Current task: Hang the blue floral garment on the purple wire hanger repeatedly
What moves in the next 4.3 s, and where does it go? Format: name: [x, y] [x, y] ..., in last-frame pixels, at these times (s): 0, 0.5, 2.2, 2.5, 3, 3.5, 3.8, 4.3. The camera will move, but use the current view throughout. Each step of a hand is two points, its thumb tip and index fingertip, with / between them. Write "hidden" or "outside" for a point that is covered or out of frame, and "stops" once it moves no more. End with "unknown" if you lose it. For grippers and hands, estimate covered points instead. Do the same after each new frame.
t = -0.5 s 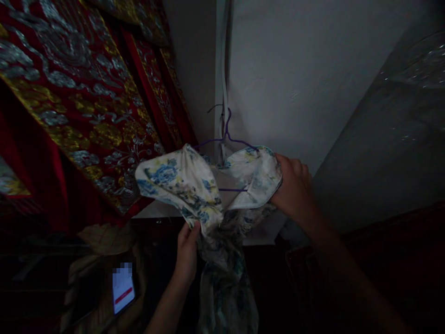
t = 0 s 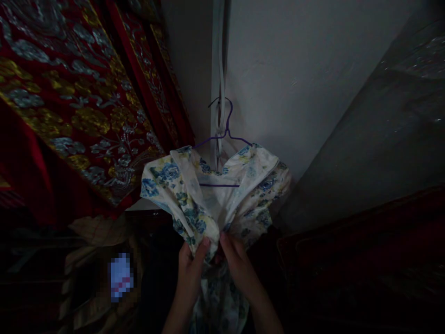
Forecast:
blue floral garment: [217, 223] [217, 220] [217, 222] [217, 239] [224, 264] [229, 262] [215, 233] [217, 243]
left hand: [205, 238]/[206, 236] [217, 244]/[217, 234] [150, 197]/[151, 199] [174, 217]/[177, 219] [221, 231]/[232, 209] [215, 244]/[205, 246] [184, 206]/[184, 208] [171, 209]/[167, 214]
right hand: [222, 231]/[218, 248] [218, 235]/[219, 253] [216, 237]/[215, 252] [216, 244]/[219, 260] [241, 220]/[226, 235] unknown

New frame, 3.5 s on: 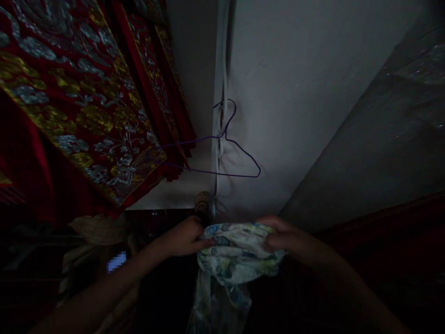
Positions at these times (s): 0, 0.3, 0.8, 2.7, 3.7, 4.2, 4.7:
blue floral garment: [229, 264] [216, 235] [217, 245] [249, 219] [223, 242] [228, 218] [225, 228]
purple wire hanger: [221, 148] [221, 148] [221, 148] [242, 126] [188, 184] [220, 144] [220, 147]
left hand: [216, 246]/[206, 248] [185, 207]/[185, 209] [172, 209]/[168, 215] [204, 140]/[209, 130] [175, 168]/[169, 155] [215, 217]/[224, 200] [218, 217]/[222, 210]

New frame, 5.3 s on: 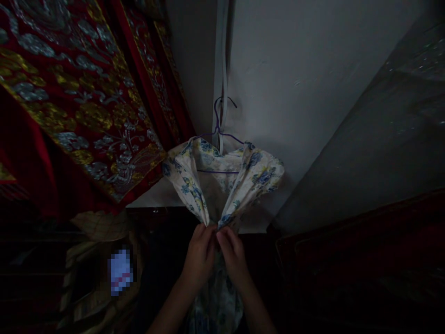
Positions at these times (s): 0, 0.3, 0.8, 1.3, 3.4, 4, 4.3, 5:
blue floral garment: [221, 213] [222, 213] [226, 212] [228, 215] [216, 269] [217, 263] [226, 247] [220, 225]
left hand: [215, 236]/[223, 231] [214, 239]/[212, 231] [220, 166]/[204, 157] [241, 168]/[229, 156] [215, 301]/[222, 293] [202, 253]/[209, 252] [173, 229]/[187, 222] [173, 190]/[173, 194]
right hand: [217, 234]/[216, 240] [213, 240]/[213, 238] [231, 226]/[230, 230] [250, 172]/[251, 154] [223, 230]/[212, 237] [230, 279]/[241, 283] [260, 238]/[253, 233] [246, 167]/[252, 177]

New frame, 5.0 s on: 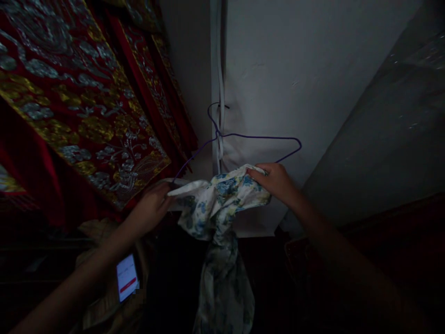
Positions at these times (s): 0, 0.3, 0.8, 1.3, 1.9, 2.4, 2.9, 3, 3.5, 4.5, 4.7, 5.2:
blue floral garment: [222, 230] [221, 226] [230, 213] [228, 214] [234, 246] [191, 273] [221, 215] [222, 215] [220, 214] [217, 217] [219, 217] [219, 220]
purple wire hanger: [226, 148] [224, 147] [221, 139] [218, 136] [185, 161] [192, 186] [250, 142] [238, 140] [237, 141] [229, 144] stops
left hand: [175, 195]/[175, 199] [177, 164]/[182, 152] [172, 151]/[172, 148] [182, 151]/[179, 160] [184, 158]/[184, 163] [204, 175]/[229, 171] [183, 196]/[203, 198] [191, 202]/[202, 200] [200, 214]/[199, 206] [216, 245]/[215, 235] [217, 248]/[216, 234] [216, 261]/[217, 247]
right hand: [247, 169]/[254, 180] [249, 177]/[247, 177] [280, 163]/[278, 170] unknown

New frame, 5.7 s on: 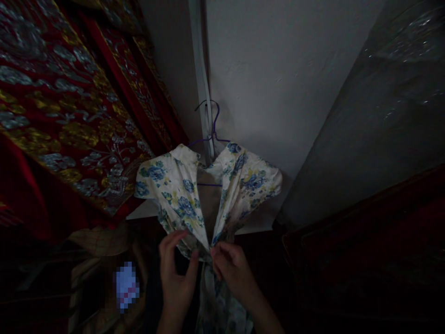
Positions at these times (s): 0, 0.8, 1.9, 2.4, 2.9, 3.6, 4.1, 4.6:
blue floral garment: [212, 227] [216, 227] [217, 218] [227, 234] [227, 271] [226, 265] [215, 249] [217, 251]
left hand: [193, 250]/[181, 236] [217, 257]/[218, 253] [164, 156]/[170, 158] unknown
right hand: [207, 247]/[216, 267] [220, 237]/[217, 252] [218, 194]/[221, 202] [223, 250]/[228, 260] unknown

